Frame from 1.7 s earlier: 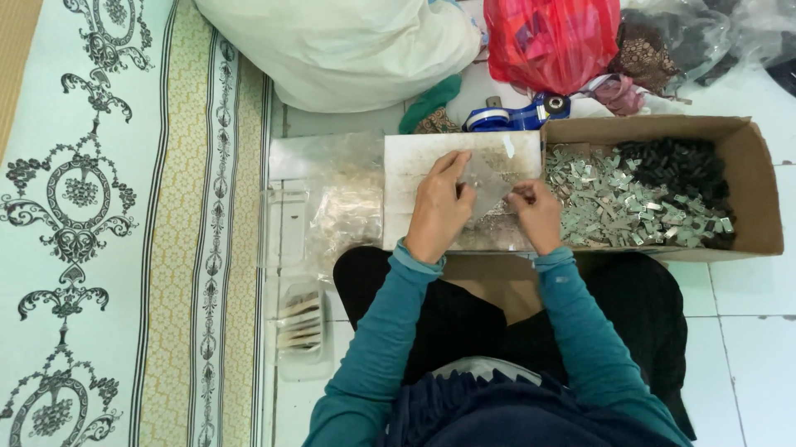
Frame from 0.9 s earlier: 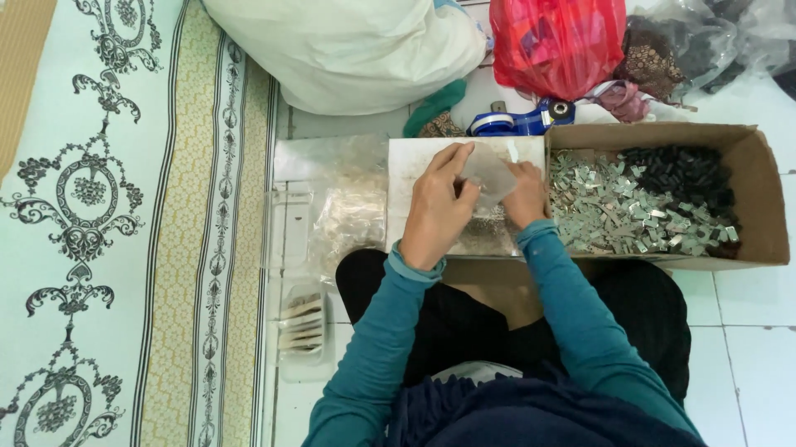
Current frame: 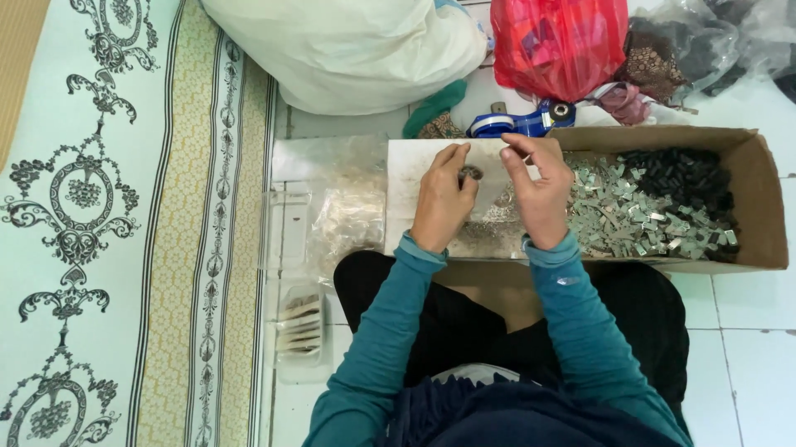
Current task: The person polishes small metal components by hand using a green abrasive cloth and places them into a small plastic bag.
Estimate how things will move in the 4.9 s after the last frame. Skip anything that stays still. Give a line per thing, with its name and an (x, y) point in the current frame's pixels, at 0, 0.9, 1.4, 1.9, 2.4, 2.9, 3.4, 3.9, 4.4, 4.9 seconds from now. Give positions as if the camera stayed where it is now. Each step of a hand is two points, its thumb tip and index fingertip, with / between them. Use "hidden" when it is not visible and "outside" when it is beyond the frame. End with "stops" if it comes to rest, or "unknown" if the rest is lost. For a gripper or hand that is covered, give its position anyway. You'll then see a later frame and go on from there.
small clear plastic bag: (489, 171) (493, 175) (500, 170) (488, 175) (486, 170) (479, 174) (470, 178) (456, 189) (448, 180) (471, 151)
dull round metal disc: (470, 175) hidden hidden hidden hidden hidden hidden (415, 181) (436, 207) (459, 161)
shiny round metal disc: hidden hidden hidden hidden (491, 198) (521, 170) (479, 190) (435, 211) (451, 195) (463, 189)
left hand: (467, 174)/(466, 141) (467, 178)/(468, 145) (474, 170)/(476, 137) (466, 174)/(467, 141) (463, 174)/(463, 141) (453, 177)/(453, 143) (444, 175)/(447, 142) (430, 169)/(426, 139) (405, 180)/(409, 156) (399, 180)/(402, 158)
right hand: (502, 149)/(505, 135) (521, 185)/(525, 176) (533, 156)/(523, 144) (494, 196)/(499, 179) (474, 200)/(488, 170) (525, 170)/(539, 154) (490, 177)/(488, 153) (458, 185)/(462, 180) (473, 154)/(471, 153) (483, 154)/(481, 149)

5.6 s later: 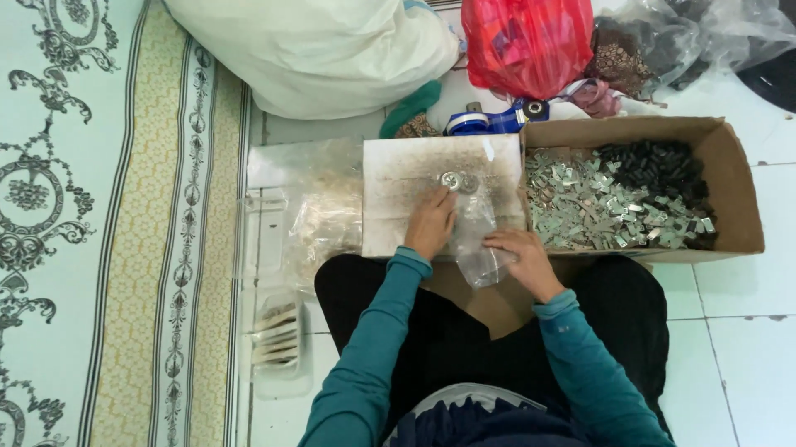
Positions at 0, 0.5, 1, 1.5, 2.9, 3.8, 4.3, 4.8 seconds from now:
small clear plastic bag: (474, 233) (486, 236) (479, 232) (475, 211) (470, 203) (472, 219) (473, 215) (471, 212)
dull round metal disc: (469, 184) (485, 183) (481, 184) (479, 183) (480, 187) (480, 205) stops
shiny round metal disc: (449, 181) (464, 182) (461, 182) (460, 181) (458, 186) (459, 203) stops
left hand: (456, 211)/(456, 194) (478, 218)/(477, 195) (449, 247)/(467, 226) (462, 243)/(465, 237) (464, 242)/(469, 229) (455, 224)/(451, 226) (458, 229)/(464, 228) (459, 234)/(458, 229)
right hand: (504, 252)/(483, 243) (506, 260)/(496, 248) (497, 258)/(491, 236) (497, 239)/(494, 231) (471, 247)/(477, 221) (488, 223)/(497, 225) (486, 222)/(484, 218) (487, 231)/(487, 226)

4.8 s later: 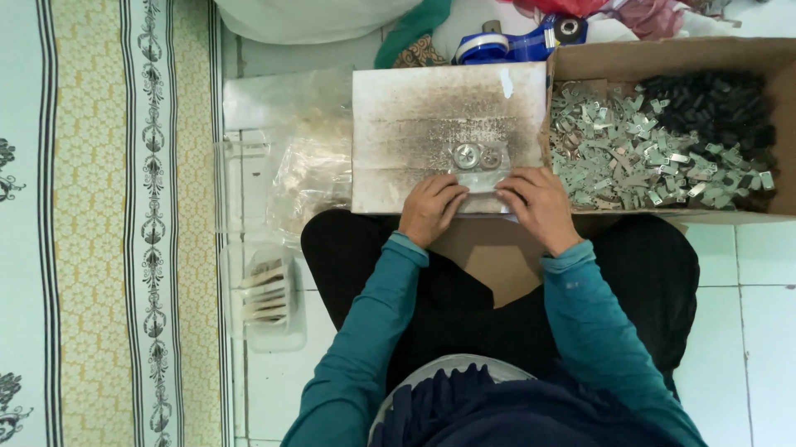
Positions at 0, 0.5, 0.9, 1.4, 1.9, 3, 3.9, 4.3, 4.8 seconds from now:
small clear plastic bag: (480, 169) (480, 162) (481, 157) stops
left hand: (465, 195)/(464, 189) (454, 186)/(462, 178) (461, 175)/(459, 173) (443, 169)/(472, 161) (454, 163)/(479, 156) (447, 165)/(474, 156) (448, 168)/(472, 158) stops
right hand: (498, 192)/(499, 186) (503, 181)/(501, 177) (499, 175)/(501, 172) (500, 158)/(500, 157) (500, 158)/(500, 153) (526, 28)/(531, 30) (572, 27)/(564, 8) (562, 16)/outside (500, 149)/(488, 109)

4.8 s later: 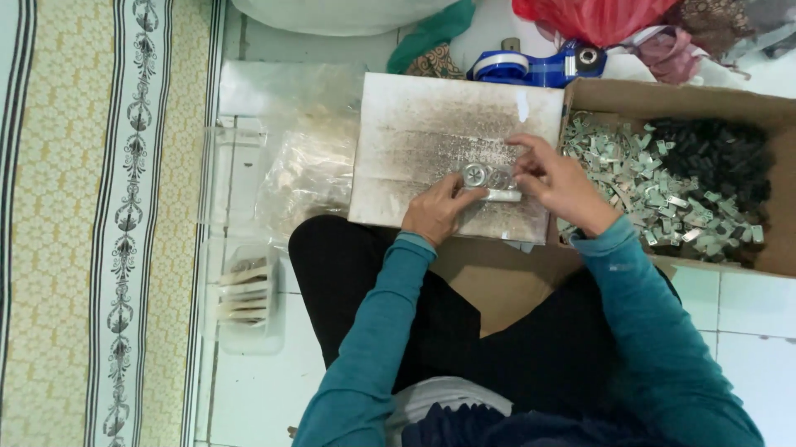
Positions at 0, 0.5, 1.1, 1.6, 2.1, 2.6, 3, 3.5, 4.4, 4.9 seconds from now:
small clear plastic bag: (491, 183) (487, 184) (493, 180) (484, 181) (471, 183) (417, 212) (387, 229) (266, 272) (254, 272) (247, 263)
dull round metal disc: (500, 179) (500, 179) (500, 180) (490, 183) (480, 185) (422, 219) hidden hidden hidden hidden
shiny round metal disc: (474, 175) (472, 179) (475, 176) (470, 180) (455, 184) (396, 216) hidden hidden hidden hidden
left hand: (461, 191)/(482, 193) (463, 195)/(479, 197) (462, 195)/(479, 193) (474, 204)/(480, 193) (460, 196)/(458, 195) (399, 224)/(403, 219) (385, 239)/(373, 225) (235, 272)/(230, 271) (234, 282)/(233, 271) (366, 192)/(370, 171)
right hand: (515, 183)/(508, 141) (503, 194)/(467, 162) (491, 193)/(505, 128) (486, 199)/(488, 184) (476, 201)/(474, 192) (423, 231)/(420, 224) (407, 240)/(402, 235) (262, 286)/(259, 283) (239, 278)/(239, 280) (390, 177)/(372, 171)

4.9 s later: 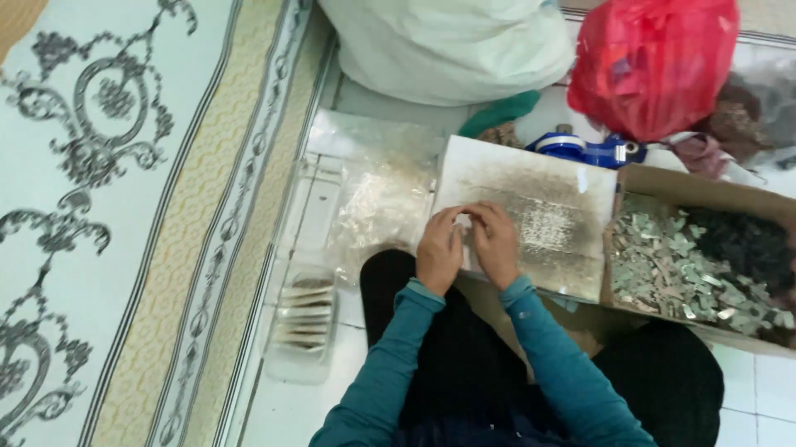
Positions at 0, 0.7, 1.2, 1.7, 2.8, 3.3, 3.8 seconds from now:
green and brown patterned cloth: (500, 119) (500, 119) (499, 113) (587, 130) (612, 256) (590, 287) (581, 339)
left hand: (456, 225)/(463, 207) (537, 189)/(545, 179) (504, 135)/(484, 120) (580, 166)/(582, 167) (595, 260)/(581, 230) (553, 262)/(558, 244) (558, 253)/(541, 224)
right hand: (476, 216)/(463, 208) (587, 233)/(577, 223) (589, 228)/(579, 221) (613, 221)/(600, 210) (618, 284)/(566, 267) (619, 270)/(611, 245) (620, 283)/(567, 248)

